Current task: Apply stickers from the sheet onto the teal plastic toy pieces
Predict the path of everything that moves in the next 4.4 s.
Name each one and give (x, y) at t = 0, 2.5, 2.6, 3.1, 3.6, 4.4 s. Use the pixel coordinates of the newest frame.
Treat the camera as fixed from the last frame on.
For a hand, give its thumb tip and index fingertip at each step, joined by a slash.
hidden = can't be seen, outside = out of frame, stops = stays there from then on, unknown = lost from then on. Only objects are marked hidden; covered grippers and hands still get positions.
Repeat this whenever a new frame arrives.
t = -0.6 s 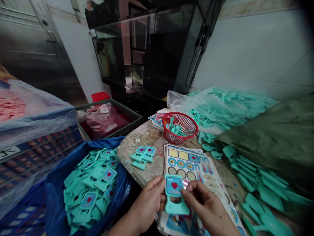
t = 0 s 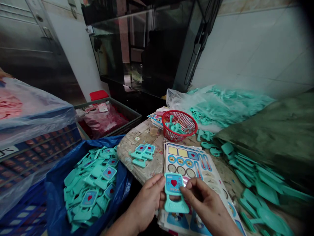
teal plastic toy piece: hidden hidden (212, 150) (178, 173) (184, 168) (185, 169)
blue heart sticker: (193, 156) (193, 156) (193, 156) (193, 156) (193, 156) (202, 147)
left hand: (168, 176)/(174, 179) (128, 179)/(130, 171) (146, 181)/(147, 169) (180, 169)/(182, 167) (187, 165)/(187, 163) (188, 165)/(187, 162)

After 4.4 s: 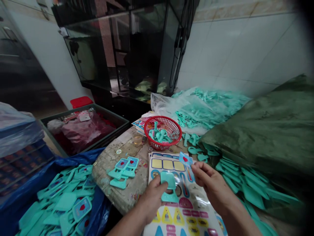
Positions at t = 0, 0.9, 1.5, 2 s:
teal plastic toy piece: (169, 186) (163, 215) stops
blue heart sticker: (185, 159) (165, 203) (163, 203) (162, 204)
left hand: (172, 182)/(172, 176) (152, 189)/(168, 189) (149, 193)/(166, 193) (152, 197)/(165, 195)
right hand: (189, 166)/(194, 173) (173, 209)/(181, 214) (171, 209)/(177, 213) (171, 210)/(177, 213)

